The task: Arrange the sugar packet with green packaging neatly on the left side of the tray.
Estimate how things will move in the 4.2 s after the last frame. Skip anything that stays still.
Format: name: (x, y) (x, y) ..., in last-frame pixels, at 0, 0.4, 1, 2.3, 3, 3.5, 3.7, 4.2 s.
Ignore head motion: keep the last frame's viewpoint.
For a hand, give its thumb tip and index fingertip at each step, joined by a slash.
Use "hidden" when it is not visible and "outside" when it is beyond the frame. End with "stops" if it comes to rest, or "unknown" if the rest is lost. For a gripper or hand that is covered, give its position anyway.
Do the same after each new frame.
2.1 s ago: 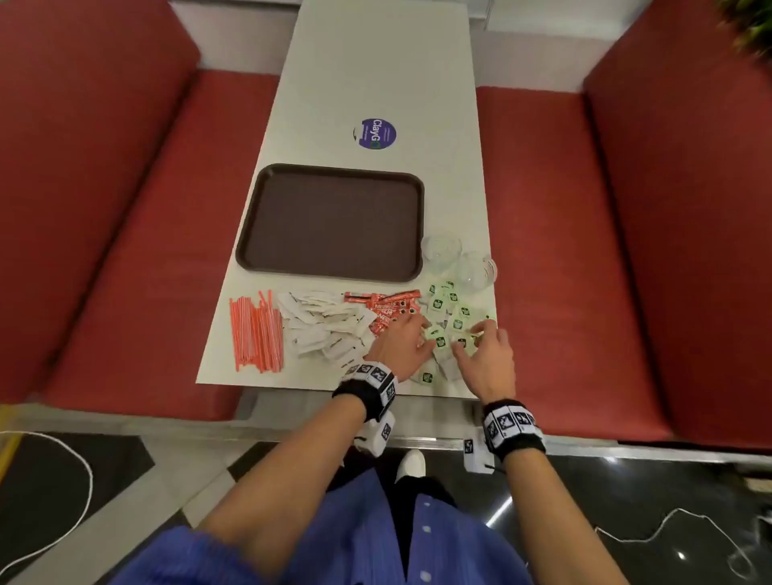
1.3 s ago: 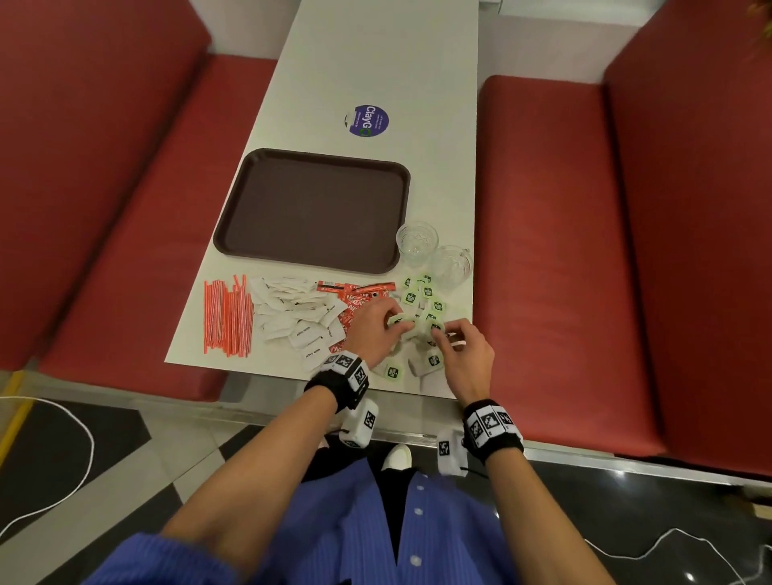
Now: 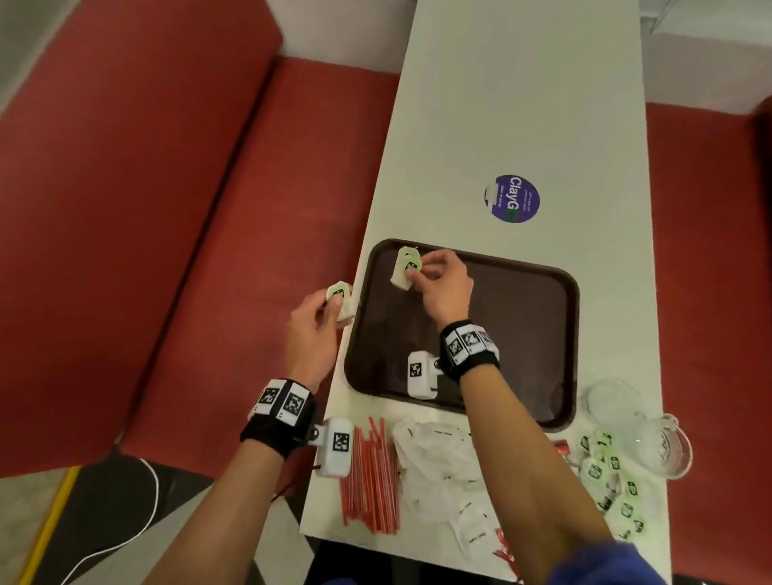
green and white packet: (407, 268) (388, 254) (385, 252) (386, 244) stops
green and white packet: (341, 300) (315, 310) (319, 309) (383, 268) stops
left hand: (339, 293)/(347, 290) (315, 310)/(316, 300) (321, 308)/(319, 297) (356, 317)/(357, 302) (355, 316)/(356, 300) (369, 387)/(375, 377) (438, 485)/(443, 481) (600, 542)/(599, 529)
right hand: (407, 272)/(422, 264) (392, 254)/(409, 247) (393, 264)/(395, 260) (387, 268)/(401, 266) (390, 258)/(399, 258) (480, 364)/(480, 362) (554, 476)/(556, 475) (636, 544)/(655, 540)

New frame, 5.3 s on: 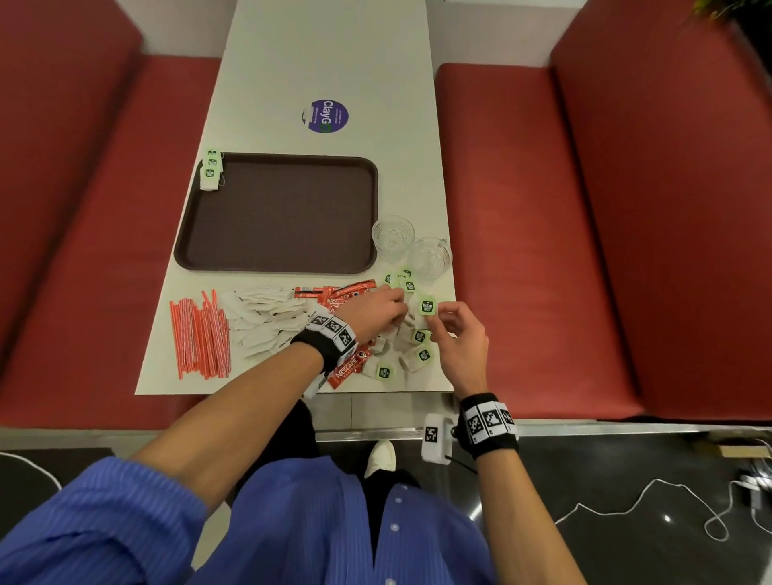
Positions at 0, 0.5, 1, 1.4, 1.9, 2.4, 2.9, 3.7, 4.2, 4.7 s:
green and white packet: hidden hidden (336, 271) (281, 226) (228, 192) (209, 179) stops
green and white packet: (427, 308) (392, 301) (358, 264) (287, 245) (229, 212) (210, 195) (207, 188) stops
left hand: (388, 322)/(392, 323) (378, 288)/(378, 268) (328, 278)/(331, 271) (266, 240)/(277, 233) (217, 198)/(220, 196) (181, 242)/(175, 232) (178, 245)/(178, 233) (179, 255)/(180, 245) (371, 357)/(372, 350) (377, 374)/(381, 361)
right hand: (429, 317)/(434, 313) (391, 313)/(390, 309) (363, 273)/(362, 268) (291, 246)/(298, 240) (228, 202)/(234, 204) (207, 188)/(212, 189) (203, 190)/(217, 181) (235, 193)/(240, 193) (415, 340)/(417, 337) (419, 363)/(436, 356)

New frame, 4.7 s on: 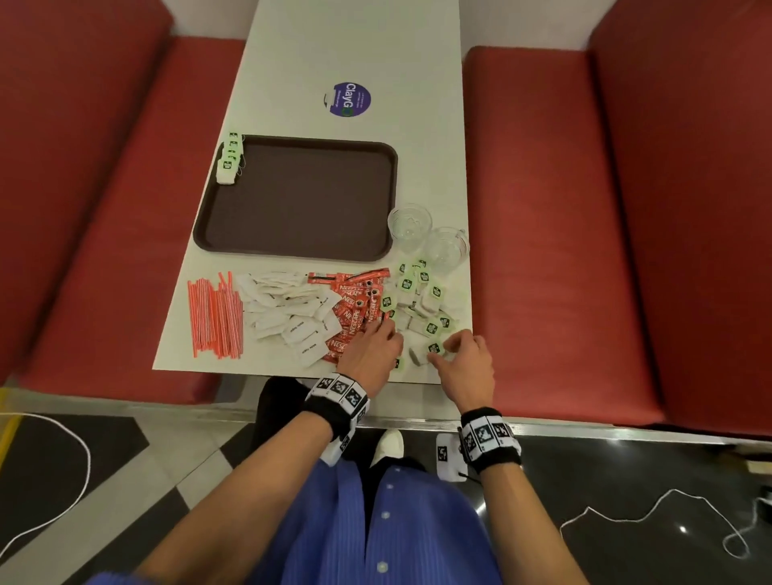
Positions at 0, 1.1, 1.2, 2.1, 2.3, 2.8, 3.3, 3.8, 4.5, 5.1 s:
green and white packet: hidden (334, 231) (316, 219) (224, 172) stops
green and white packet: (428, 351) (334, 255) (315, 243) (224, 189) stops
left hand: (386, 363)/(391, 351) (318, 232)/(326, 231) (298, 220)/(308, 219) (193, 191)/(190, 185) (201, 218)/(196, 204) (199, 222)/(198, 202) (189, 215)/(183, 200) (329, 314)/(331, 311) (433, 298)/(421, 290) (406, 291)/(400, 287)
right hand: (430, 355)/(447, 349) (340, 247)/(346, 238) (320, 234)/(329, 225) (220, 184)/(227, 183) (220, 179)/(229, 175) (220, 196)/(228, 184) (220, 181)/(232, 175) (392, 301)/(393, 302) (437, 309)/(449, 298) (449, 316)/(450, 294)

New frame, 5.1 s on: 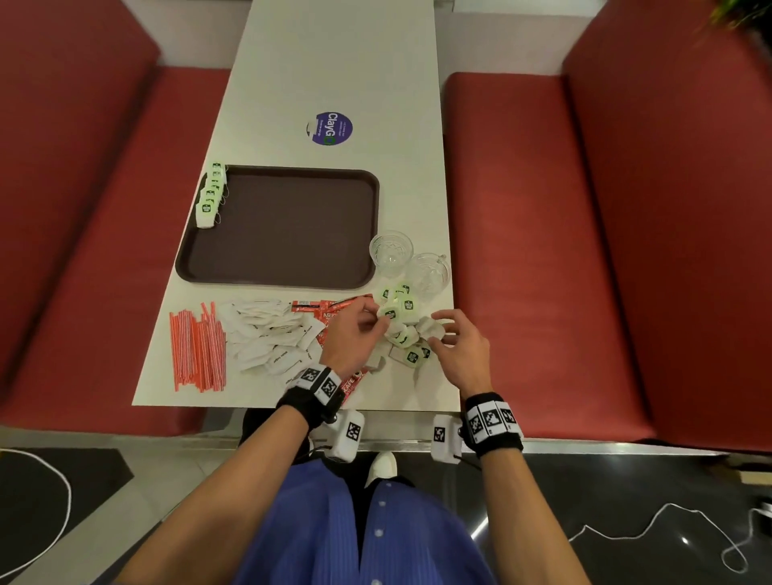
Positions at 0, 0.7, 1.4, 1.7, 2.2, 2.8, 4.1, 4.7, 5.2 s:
green and white packet: (431, 328) (352, 308) (224, 225) (199, 223) (202, 223) stops
green and white packet: (390, 311) (289, 285) (173, 256) (134, 251) (135, 247) (173, 241) (185, 216) (200, 242) (199, 230)
green and white packet: hidden hidden (184, 271) (142, 264) (139, 259) (152, 254) (162, 244) (152, 246) (141, 248)
left hand: (387, 319)/(382, 315) (345, 317)/(347, 306) (173, 268)/(177, 260) (132, 257)/(105, 242) (132, 251)/(119, 245) (150, 247)/(143, 245) (161, 242)/(145, 238) (147, 245)/(146, 237) (137, 246)/(135, 239)
right hand: (431, 341)/(432, 320) (360, 309)/(354, 305) (230, 220)/(233, 220) (202, 224)/(206, 214) (209, 219)/(214, 211) (174, 237)/(177, 237) (194, 214)/(181, 202) (198, 234)/(209, 228) (202, 224)/(211, 220)

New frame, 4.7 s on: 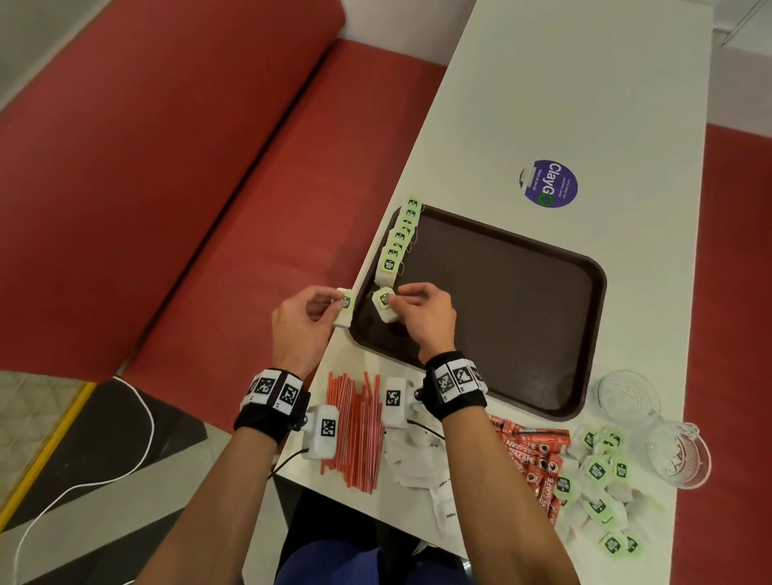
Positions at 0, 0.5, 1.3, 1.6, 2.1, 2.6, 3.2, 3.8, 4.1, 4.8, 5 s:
green and white packet: (385, 304) (381, 283) (383, 276) stops
green and white packet: (344, 308) (329, 303) (368, 299) (376, 293) (379, 292) (378, 286) stops
green and white packet: hidden hidden hidden hidden hidden hidden hidden (630, 547) (671, 555) (519, 414) (432, 349)
green and white packet: hidden hidden hidden hidden hidden hidden hidden hidden (635, 553) (454, 443) (380, 395)
left hand: (340, 305)/(343, 298) (326, 300)/(327, 293) (356, 295)/(352, 282) (356, 321)/(349, 304) (354, 325)/(350, 307) (352, 331)/(350, 316) (526, 548)/(535, 549) (629, 548)/(634, 532) (653, 561)/(644, 557) (460, 449)/(455, 443) (370, 402)/(371, 392)
right hand: (387, 296)/(400, 291) (387, 277)/(399, 276) (374, 297)/(381, 292) (379, 291)/(389, 286) (372, 306)/(387, 294) (405, 299)/(415, 302) (635, 543)/(642, 547) (622, 562)/(627, 552) (676, 573)/(689, 567) (540, 423)/(545, 418) (441, 356)/(451, 351)

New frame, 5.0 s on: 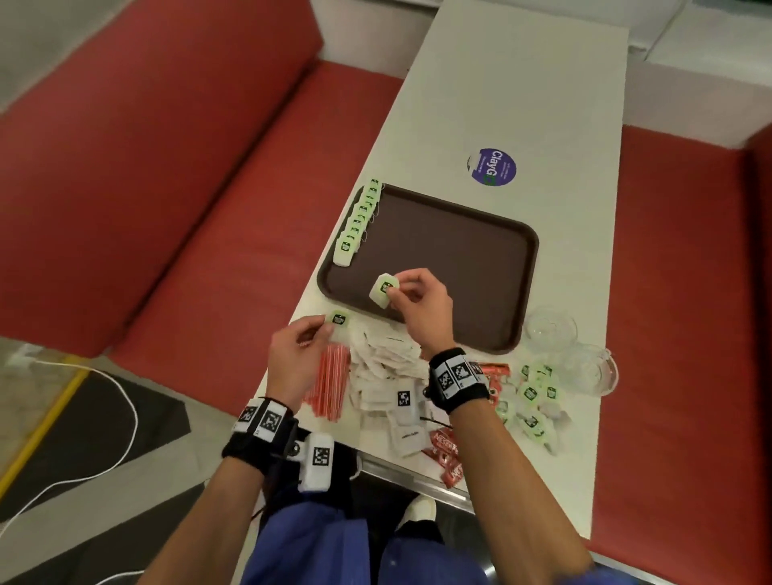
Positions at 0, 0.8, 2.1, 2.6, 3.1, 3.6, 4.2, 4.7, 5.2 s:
green and white packet: (384, 289) (336, 256) stops
green and white packet: (338, 323) (317, 277) (335, 267) (335, 267) (335, 267) (335, 267) (335, 267) (335, 267) hidden
green and white packet: hidden hidden hidden hidden hidden (570, 445) (576, 428) (515, 348) (417, 230)
small bunch of green and white packets: hidden hidden hidden hidden (540, 434) (544, 440) (548, 409) (485, 357) (354, 255)
left hand: (329, 327)/(330, 318) (307, 278)/(303, 276) (336, 241)/(333, 238) (344, 307)/(347, 300) (502, 438)/(506, 436) (533, 447)/(539, 421) (539, 395)/(531, 393) (463, 348)/(477, 355) (351, 257)/(352, 259)
right hand: (390, 291)/(397, 286) (344, 248)/(355, 246) (336, 268)/(342, 264) (406, 301)/(406, 304) (556, 431)/(584, 432) (562, 442)/(574, 436) (567, 437)/(572, 421) (512, 358)/(508, 344) (420, 229)/(420, 229)

